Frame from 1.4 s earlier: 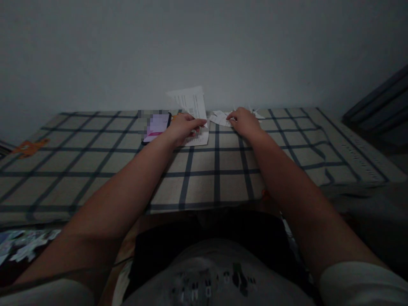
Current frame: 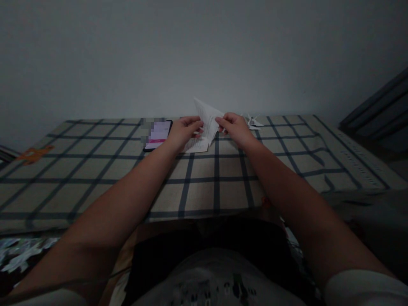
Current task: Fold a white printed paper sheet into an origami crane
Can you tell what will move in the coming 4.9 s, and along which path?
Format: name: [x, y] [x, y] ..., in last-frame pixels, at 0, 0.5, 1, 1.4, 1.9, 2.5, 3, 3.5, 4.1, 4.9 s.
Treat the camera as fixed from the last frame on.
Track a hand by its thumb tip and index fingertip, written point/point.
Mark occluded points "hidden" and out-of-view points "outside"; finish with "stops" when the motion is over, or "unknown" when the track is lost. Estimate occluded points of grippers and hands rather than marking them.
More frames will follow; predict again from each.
white printed paper sheet: [208, 120] [205, 125] [207, 118] [203, 117] [204, 116] [205, 115] [200, 118] [199, 121] [203, 130] [203, 129]
left hand: [205, 123]/[204, 121] [213, 134]/[212, 126] [200, 117]/[201, 118] [197, 120]/[198, 114] [201, 120]/[203, 112] [209, 129]/[195, 100] [204, 124]/[187, 102] [203, 120]/[193, 107] [208, 128]/[203, 120] [203, 118]/[200, 121]
right hand: [214, 119]/[220, 126] [207, 118]/[215, 132] [223, 115]/[225, 120] [214, 129]/[209, 114] [211, 128]/[211, 129] [214, 122]/[215, 125] [210, 128]/[210, 127] [208, 130]/[210, 135] stops

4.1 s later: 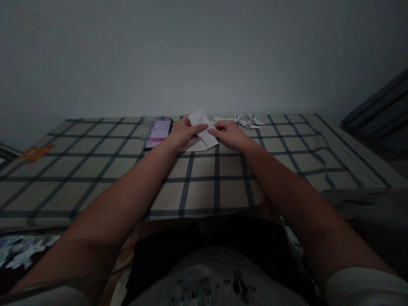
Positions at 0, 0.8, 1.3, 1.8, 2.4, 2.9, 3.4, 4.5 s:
white printed paper sheet: [203, 128] [203, 128] [206, 125] [206, 127] [207, 134] [206, 137] [206, 138] [205, 134]
left hand: [209, 126]/[203, 118] [203, 117]/[201, 119] [206, 120]/[205, 122] [206, 118]/[203, 123] [207, 124]/[207, 126] [209, 127]/[207, 131] [208, 127]/[207, 130] [204, 116]/[202, 126]
right hand: [207, 130]/[209, 134] [207, 130]/[210, 135] [209, 125]/[214, 134] [209, 128]/[214, 136] [211, 125]/[216, 134] [212, 124]/[216, 132] [212, 124]/[217, 132] [209, 131]/[216, 139]

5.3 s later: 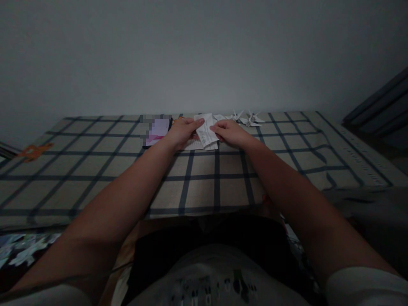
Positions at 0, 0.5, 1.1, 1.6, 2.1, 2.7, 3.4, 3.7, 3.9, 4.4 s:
white printed paper sheet: [206, 131] [208, 128] [207, 122] [205, 119] [206, 116] [204, 113] [203, 114] [203, 118] [208, 125] [208, 128]
right hand: [210, 128]/[218, 137] [212, 122]/[219, 132] [213, 124]/[216, 130] [213, 120]/[218, 129] [214, 122]/[217, 128] [214, 123]/[216, 129] [212, 126]/[216, 132] [210, 127]/[216, 134] [212, 123]/[216, 130] [213, 124]/[215, 128]

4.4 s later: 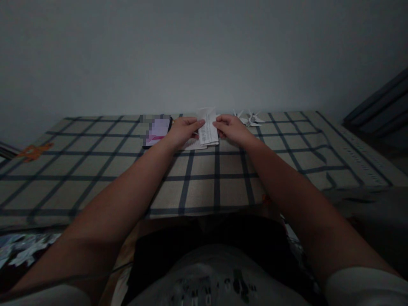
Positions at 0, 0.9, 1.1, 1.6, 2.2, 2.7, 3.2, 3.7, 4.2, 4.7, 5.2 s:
left hand: [207, 120]/[204, 128] [206, 127]/[205, 130] [206, 127]/[205, 128] [202, 126]/[203, 126] [205, 122]/[207, 119] [205, 125]/[206, 115] [208, 126]/[210, 127] [208, 127]/[209, 128] [206, 123]/[202, 125] [206, 125]/[204, 128] [208, 126]/[207, 128]
right hand: [213, 124]/[215, 128] [217, 122]/[217, 121] [216, 122]/[215, 122] [216, 122]/[214, 120] [219, 122]/[212, 120] [212, 122]/[216, 128] [216, 118]/[218, 121] [214, 118]/[215, 120] [210, 126]/[212, 128] stops

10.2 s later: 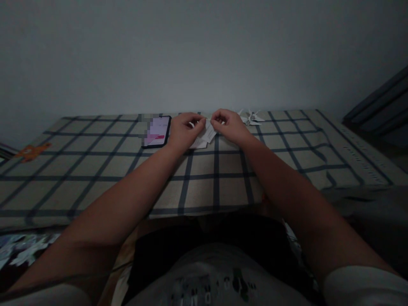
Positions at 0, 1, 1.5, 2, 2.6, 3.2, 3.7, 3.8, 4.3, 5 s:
white printed paper sheet: [207, 131] [205, 129] [205, 124] [208, 131] [212, 132] [213, 125] [216, 123] [216, 123] [208, 119] [202, 121]
right hand: [211, 123]/[212, 124] [212, 123]/[212, 124] [218, 116]/[218, 119] [209, 123]/[212, 127] [208, 121]/[213, 125] [213, 113]/[217, 117] [216, 111]/[220, 115] [215, 111]/[219, 116] [209, 126]/[209, 111] [208, 125]/[206, 117]

